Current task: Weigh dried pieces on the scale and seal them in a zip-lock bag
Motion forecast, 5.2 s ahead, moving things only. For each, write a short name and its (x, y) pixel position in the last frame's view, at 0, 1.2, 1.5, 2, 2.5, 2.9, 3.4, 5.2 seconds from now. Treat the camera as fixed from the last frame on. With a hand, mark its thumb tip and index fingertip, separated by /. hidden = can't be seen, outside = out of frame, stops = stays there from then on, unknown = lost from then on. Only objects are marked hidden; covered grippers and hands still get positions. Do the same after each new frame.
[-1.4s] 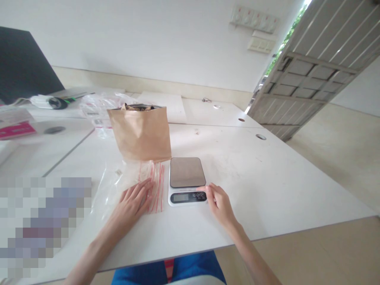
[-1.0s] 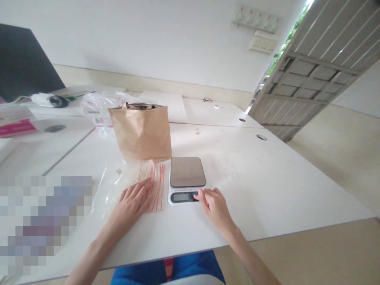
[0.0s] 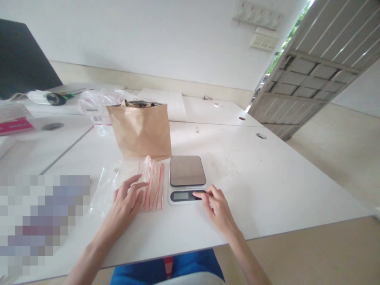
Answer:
left hand: (141, 194)/(147, 185) (142, 200)/(142, 209) (141, 201)/(144, 210) (133, 190)/(141, 193) (137, 85)/(143, 86) (148, 95)/(142, 100) (145, 108)/(143, 112) (133, 85)/(136, 92)
right hand: (203, 195)/(193, 192) (221, 191)/(217, 198) stops

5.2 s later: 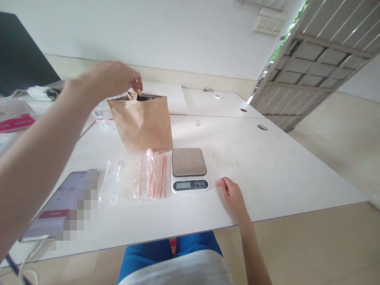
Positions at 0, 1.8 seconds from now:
left hand: (132, 78)/(135, 85) (131, 104)/(136, 105)
right hand: (221, 180)/(217, 188) (160, 151)/(146, 148)

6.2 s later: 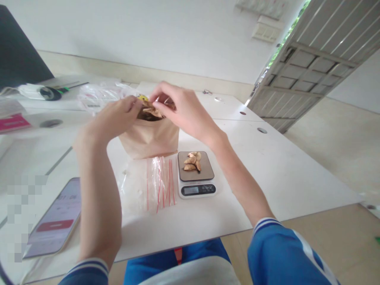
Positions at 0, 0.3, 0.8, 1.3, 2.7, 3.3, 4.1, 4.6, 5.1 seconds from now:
clear zip-lock bag with red strip: (147, 184) (147, 184) (147, 184) (147, 184) (150, 181) (161, 182) (179, 182) (171, 176) (171, 172)
long dark-sided dried slice: (154, 112) (202, 146) (205, 164) (208, 167) stops
left hand: (135, 103)/(139, 107) (137, 92)/(144, 94) (136, 85)/(144, 87) unknown
right hand: (156, 106)/(152, 108) (205, 142)/(204, 142) (207, 160)/(207, 161) (228, 172)/(224, 171) (176, 195)/(167, 196) (175, 183)/(174, 184) unknown

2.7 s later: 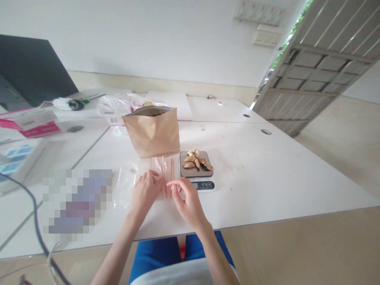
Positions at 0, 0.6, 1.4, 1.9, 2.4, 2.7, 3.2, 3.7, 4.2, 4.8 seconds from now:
clear zip-lock bag with red strip: (153, 177) (161, 174) (176, 173) (170, 170) (170, 166) (169, 165) (170, 168) stops
handful of tan dried pieces: (192, 160) (192, 160) (192, 160) (192, 160) (192, 160) (192, 160) (192, 160) (193, 158) (194, 157) (177, 160)
long dark-sided dried slice: (207, 165) (207, 165) (207, 165) (207, 165) (207, 165) (207, 165) (206, 161) (173, 168) (173, 168) (178, 173)
left hand: (159, 178)/(157, 175) (149, 183)/(153, 178) (178, 186)/(176, 157) (170, 173)/(166, 149) (167, 162)/(164, 156) (160, 162)/(160, 155) (162, 168)/(160, 155) (161, 166)/(160, 156) (161, 170)/(159, 156) (159, 170)/(158, 156)
right hand: (174, 186)/(166, 187) (173, 175)/(173, 177) unknown

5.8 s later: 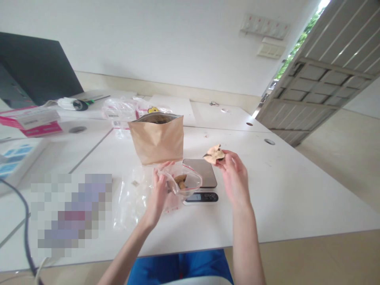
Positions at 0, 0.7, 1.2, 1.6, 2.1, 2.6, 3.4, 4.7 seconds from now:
clear zip-lock bag with red strip: (180, 183) (178, 180) (183, 182) (188, 185) (201, 191) (198, 197) (191, 198) (192, 197)
handful of tan dried pieces: (214, 155) (178, 181) (188, 183) (191, 185) (202, 191) (202, 199) (192, 198) (194, 196)
left hand: (164, 171)/(168, 163) (167, 183)/(162, 167) (168, 181)/(164, 165) (172, 176)/(171, 178) (182, 180)/(179, 184) (178, 174)/(177, 179) (169, 180)/(174, 183) (167, 181)/(169, 182)
right hand: (223, 154)/(218, 153) (189, 187)/(192, 175) (200, 183)/(198, 178) (207, 178)/(205, 174) (227, 175)/(214, 172) (227, 179)/(211, 178) (225, 176)/(211, 184) (221, 180)/(209, 182)

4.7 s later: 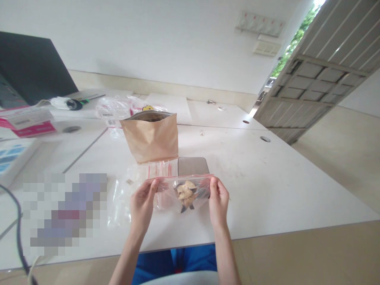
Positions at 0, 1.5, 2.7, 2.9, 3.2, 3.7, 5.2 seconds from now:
clear zip-lock bag with red strip: (185, 194) (184, 196) (185, 199) (185, 200) (186, 201) (185, 202) (182, 202)
handful of tan dried pieces: (186, 193) (185, 196) (185, 198) (185, 199) (188, 200) (186, 202) (182, 207)
left hand: (159, 179)/(162, 180) (165, 183)/(165, 183) (175, 186)/(175, 187) (174, 186)/(173, 188) (176, 189)/(178, 188) (180, 188)/(180, 191) (179, 191)/(178, 193)
right hand: (213, 177)/(203, 179) (203, 181)/(200, 178) (195, 184)/(194, 186) (195, 184)/(194, 186) (196, 185)/(194, 186) (190, 186)/(188, 188) (182, 189)/(181, 192)

